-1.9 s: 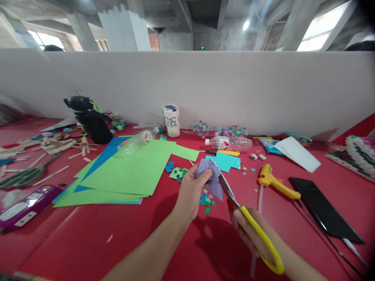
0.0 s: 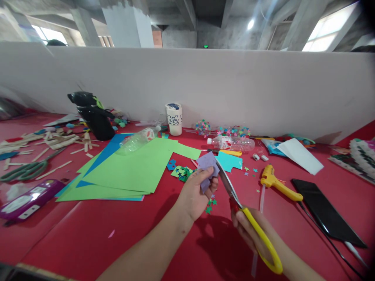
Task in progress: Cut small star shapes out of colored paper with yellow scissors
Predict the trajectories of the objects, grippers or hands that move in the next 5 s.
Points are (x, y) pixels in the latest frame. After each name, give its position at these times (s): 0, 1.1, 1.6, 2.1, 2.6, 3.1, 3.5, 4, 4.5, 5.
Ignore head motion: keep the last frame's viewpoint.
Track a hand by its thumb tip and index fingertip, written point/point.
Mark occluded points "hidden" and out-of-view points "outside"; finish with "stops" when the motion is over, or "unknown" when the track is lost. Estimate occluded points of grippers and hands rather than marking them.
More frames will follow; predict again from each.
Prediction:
purple paper with star cutouts: (207, 167) (201, 158) (201, 159) (200, 156) (199, 155) (201, 157) (202, 160) (203, 163) stops
left hand: (214, 170)/(212, 171) (210, 167)/(211, 166) (209, 167)/(211, 168) (205, 167)/(205, 172) (204, 167)/(203, 173) (205, 164)/(204, 169) (208, 166)/(207, 170) stops
right hand: (237, 209)/(237, 226) (233, 211)/(243, 228) (237, 212)/(242, 229) (233, 214)/(243, 231) (231, 215)/(244, 231) (238, 212)/(243, 230) (239, 212)/(244, 230) (236, 211)/(239, 231) (231, 210)/(235, 232) (231, 210)/(239, 228)

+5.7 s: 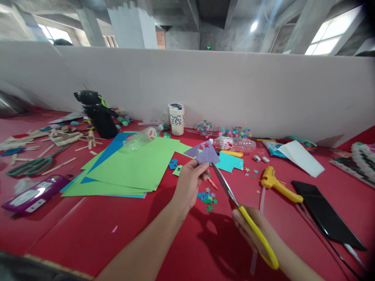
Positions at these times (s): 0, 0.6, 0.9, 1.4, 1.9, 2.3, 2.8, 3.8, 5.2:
purple paper with star cutouts: (203, 153) (207, 153) (210, 151) (211, 152) (212, 153) (211, 152) (210, 152) (209, 153) (215, 154)
right hand: (230, 209)/(240, 225) (234, 210)/(248, 226) (236, 208)/(245, 227) (240, 210)/(245, 227) (237, 209)/(248, 227) (233, 211)/(250, 228) (238, 209)/(243, 227) stops

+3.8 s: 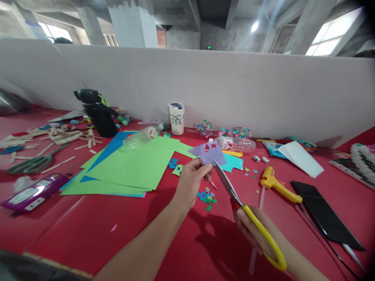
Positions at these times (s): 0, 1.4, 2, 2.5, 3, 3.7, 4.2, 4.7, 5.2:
purple paper with star cutouts: (209, 153) (215, 153) (219, 159) (219, 158) (220, 159) (219, 162) (217, 163) (220, 157) (221, 159)
left hand: (211, 166)/(212, 169) (209, 163)/(207, 166) (206, 164)/(205, 170) (207, 163)/(207, 169) (208, 164)/(209, 169) (205, 166)/(203, 170) (203, 161)/(203, 165) (206, 161)/(206, 166) (210, 164)/(210, 167)

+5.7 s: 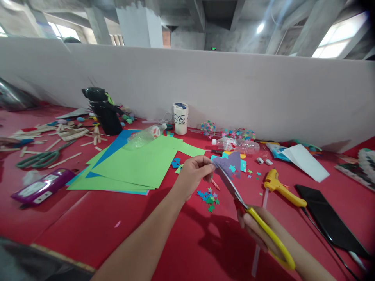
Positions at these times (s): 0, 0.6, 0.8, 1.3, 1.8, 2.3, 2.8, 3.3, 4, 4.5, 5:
purple paper with star cutouts: (229, 165) (230, 166) (229, 168) (230, 164) (226, 156) (226, 157) (226, 157) (227, 159) (230, 168) (230, 179) (230, 180)

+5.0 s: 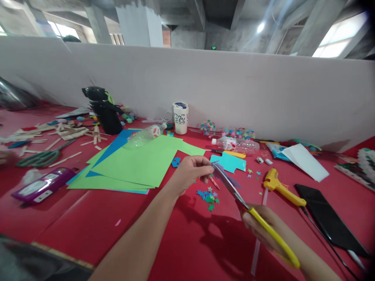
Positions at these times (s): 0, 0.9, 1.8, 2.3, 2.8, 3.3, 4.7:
purple paper with star cutouts: (230, 180) (229, 178) (226, 180) (226, 179) (226, 179) (230, 174) (231, 168)

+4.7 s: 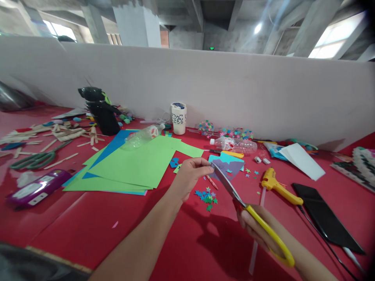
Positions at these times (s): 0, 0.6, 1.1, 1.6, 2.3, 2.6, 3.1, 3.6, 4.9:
yellow-handled scissors: (248, 208) (246, 208) (253, 202) (270, 189) (264, 191) (261, 193) (257, 193) (259, 194) (247, 207)
purple paper with star cutouts: (229, 169) (228, 169) (222, 171) (242, 189) (238, 193) (239, 193) (233, 185) (221, 172) (209, 161)
left hand: (214, 169)/(213, 169) (213, 169)/(212, 168) (216, 171)/(215, 170) (224, 193)/(223, 195) (224, 183)/(221, 192) (238, 196)/(233, 195) (237, 191)/(234, 185) (228, 180)/(223, 179) (214, 169)/(213, 170)
right hand: (239, 210)/(246, 228) (234, 209)/(247, 226) (242, 203)/(247, 216) (249, 190)/(262, 212) (246, 194)/(259, 210) (245, 197)/(257, 210) (242, 195)/(251, 208) (249, 196)/(255, 211) (240, 209)/(243, 224)

